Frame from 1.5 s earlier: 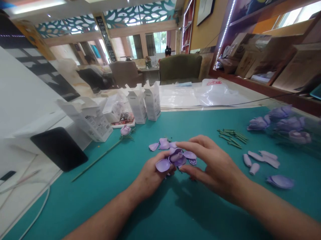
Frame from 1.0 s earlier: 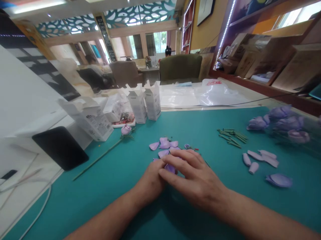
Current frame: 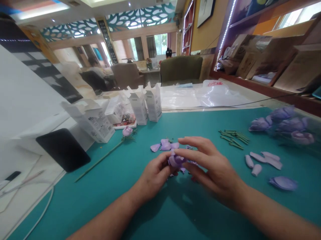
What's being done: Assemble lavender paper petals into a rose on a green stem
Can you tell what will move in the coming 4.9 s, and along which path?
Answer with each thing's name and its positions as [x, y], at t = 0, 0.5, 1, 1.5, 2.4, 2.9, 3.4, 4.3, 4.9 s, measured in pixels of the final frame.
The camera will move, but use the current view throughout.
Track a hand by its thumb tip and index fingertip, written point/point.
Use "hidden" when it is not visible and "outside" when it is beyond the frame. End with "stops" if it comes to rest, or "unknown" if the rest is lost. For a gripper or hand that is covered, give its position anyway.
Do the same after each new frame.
lavender rose head: [176, 160] [177, 162] [178, 164] [177, 164] [163, 144] [164, 145] [164, 145] [166, 146] [167, 146]
left hand: [178, 165]/[181, 158] [178, 163]/[179, 157] [174, 165]/[178, 157] [175, 165]/[178, 157] [169, 154]/[168, 151] [169, 155]/[169, 151] [170, 156]/[169, 154] [171, 158]/[173, 151] [173, 157]/[173, 151]
right hand: [189, 159]/[174, 152] [173, 172]/[174, 152] [176, 171]/[174, 159] [178, 169]/[173, 159] [196, 142]/[190, 143] [194, 159]/[195, 162] [192, 154]/[195, 158] [183, 162]/[179, 166] [182, 161]/[179, 166]

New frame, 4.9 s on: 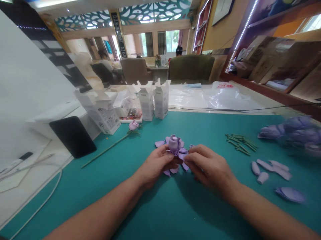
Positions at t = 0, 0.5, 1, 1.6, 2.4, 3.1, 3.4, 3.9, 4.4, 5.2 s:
lavender rose head: [174, 143] [174, 145] [172, 144] [170, 142] [172, 146] [175, 149] [176, 150] [177, 152] [177, 152] [168, 144]
lavender petal: [183, 156] [182, 157] [184, 158] [182, 155] [181, 165] [183, 169] [182, 170] [183, 172] [182, 173] [172, 164]
lavender petal: [194, 155] [194, 155] [194, 155] [194, 156] [187, 152] [184, 156] [185, 158] [185, 159] [183, 160] [178, 148]
left hand: [180, 154]/[179, 149] [181, 155]/[179, 149] [179, 153]/[178, 148] [177, 152]/[176, 148] [178, 156]/[179, 153] [181, 157]/[183, 155] [182, 158]/[184, 157] [183, 158]/[184, 160] [182, 159]/[184, 160] [171, 154]/[175, 150]
right hand: [189, 159]/[185, 164] [188, 160]/[184, 166] [197, 153]/[189, 152] [200, 160]/[198, 160] [197, 153]/[192, 156] [194, 155]/[188, 160] [195, 156]/[189, 162] [197, 157]/[189, 164] [192, 160]/[186, 165] [192, 166]/[179, 164]

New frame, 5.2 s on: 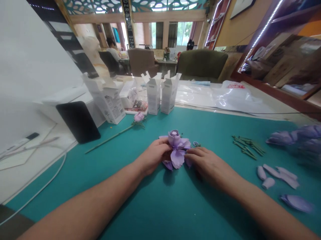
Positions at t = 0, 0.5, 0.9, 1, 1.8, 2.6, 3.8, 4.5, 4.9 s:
lavender rose head: [174, 139] [175, 139] [176, 141] [176, 141] [175, 140] [175, 141] [185, 138] stops
lavender petal: [177, 159] [178, 158] [176, 162] [175, 163] [171, 161] [171, 162] [172, 154] [168, 143] [167, 143]
lavender petal: [184, 143] [185, 144] [186, 150] [186, 151] hidden hidden hidden hidden hidden
lavender petal: [188, 161] [187, 162] [199, 157] [200, 157] [191, 152] [190, 152] [192, 151] [185, 150] [183, 151]
right hand: [196, 163]/[183, 159] [193, 162]/[189, 165] [198, 156]/[197, 159] [199, 156]/[199, 158] [201, 153]/[195, 160] [203, 153]/[195, 161] [202, 153]/[195, 158] [193, 160]/[186, 158] [194, 162]/[186, 158]

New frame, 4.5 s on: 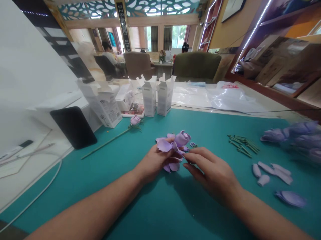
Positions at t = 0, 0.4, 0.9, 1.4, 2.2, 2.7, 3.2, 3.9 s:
lavender rose head: [182, 139] [182, 139] [170, 129] [174, 131] [177, 136] [179, 139] [180, 141] [183, 143]
lavender petal: [164, 145] [163, 145] [154, 133] [157, 135] [159, 140] [160, 142] [161, 142] [163, 144]
lavender petal: [180, 152] [179, 152] [174, 144] [175, 148] [176, 155] [178, 159] [180, 160] [181, 163]
lavender petal: [174, 166] [174, 166] [174, 166] [172, 165] [192, 146] [189, 151] [186, 152] [187, 153]
left hand: [178, 148]/[181, 142] [179, 147]/[184, 144] [168, 138]/[169, 139] [170, 140]/[172, 142] [173, 145]/[178, 143] [174, 149]/[176, 147] [175, 150]/[176, 148] [176, 151]/[179, 147]
right hand: [188, 161]/[181, 159] [189, 164]/[181, 159] [191, 153]/[183, 150] [177, 168]/[172, 167] [199, 148]/[192, 148] [198, 152]/[191, 152] [196, 154]/[189, 156] [195, 154]/[190, 156]

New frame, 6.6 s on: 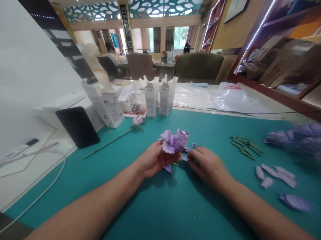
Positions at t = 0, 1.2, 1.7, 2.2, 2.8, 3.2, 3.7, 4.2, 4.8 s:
lavender petal: [186, 158] [194, 156] [191, 154] [190, 155] [190, 156] [186, 156] stops
left hand: [176, 147]/[175, 144] [173, 144]/[176, 143] [173, 145]/[176, 144] [177, 148]/[179, 145] [178, 148]/[180, 144] [177, 148]/[173, 143] [181, 150]/[172, 143] stops
right hand: [191, 157]/[189, 161] [197, 159]/[198, 165] [197, 157]/[198, 166] [196, 157]/[197, 167] [196, 159]/[199, 168] [192, 161]/[191, 167] [188, 163]/[187, 167] [188, 163]/[189, 168] [187, 165]/[189, 169]

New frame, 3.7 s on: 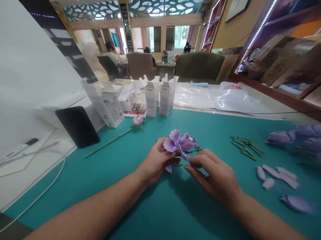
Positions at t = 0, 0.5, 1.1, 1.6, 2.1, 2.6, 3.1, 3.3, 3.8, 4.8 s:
lavender rose head: [186, 143] [186, 143] [186, 143] [173, 131] [173, 132] [178, 136] [180, 137] [180, 138] stops
lavender petal: [170, 145] [171, 143] [171, 142] [159, 131] [158, 130] [163, 134] [164, 134] stops
lavender petal: [185, 157] [186, 158] [185, 158] [177, 147] [176, 147] [179, 154] [180, 155] [180, 156] stops
lavender petal: [169, 169] [169, 169] [169, 169] [169, 169] [165, 160] [173, 163] [174, 162] [173, 160] [174, 161] [186, 159]
left hand: [182, 151]/[173, 143] [182, 152]/[174, 144] [181, 150]/[173, 144] [169, 141]/[165, 136] [168, 141]/[163, 137] [172, 144]/[167, 140] [173, 145]/[168, 142] [173, 146]/[169, 142] [174, 147]/[171, 142] [175, 147]/[172, 142]
right hand: [189, 163]/[188, 167] [190, 164]/[191, 168] [189, 165]/[190, 169] [188, 163]/[188, 167] [173, 188]/[164, 169] [175, 176]/[179, 176] [186, 167]/[184, 173] [189, 171]/[179, 171] [189, 169]/[184, 174] [189, 162]/[181, 156]

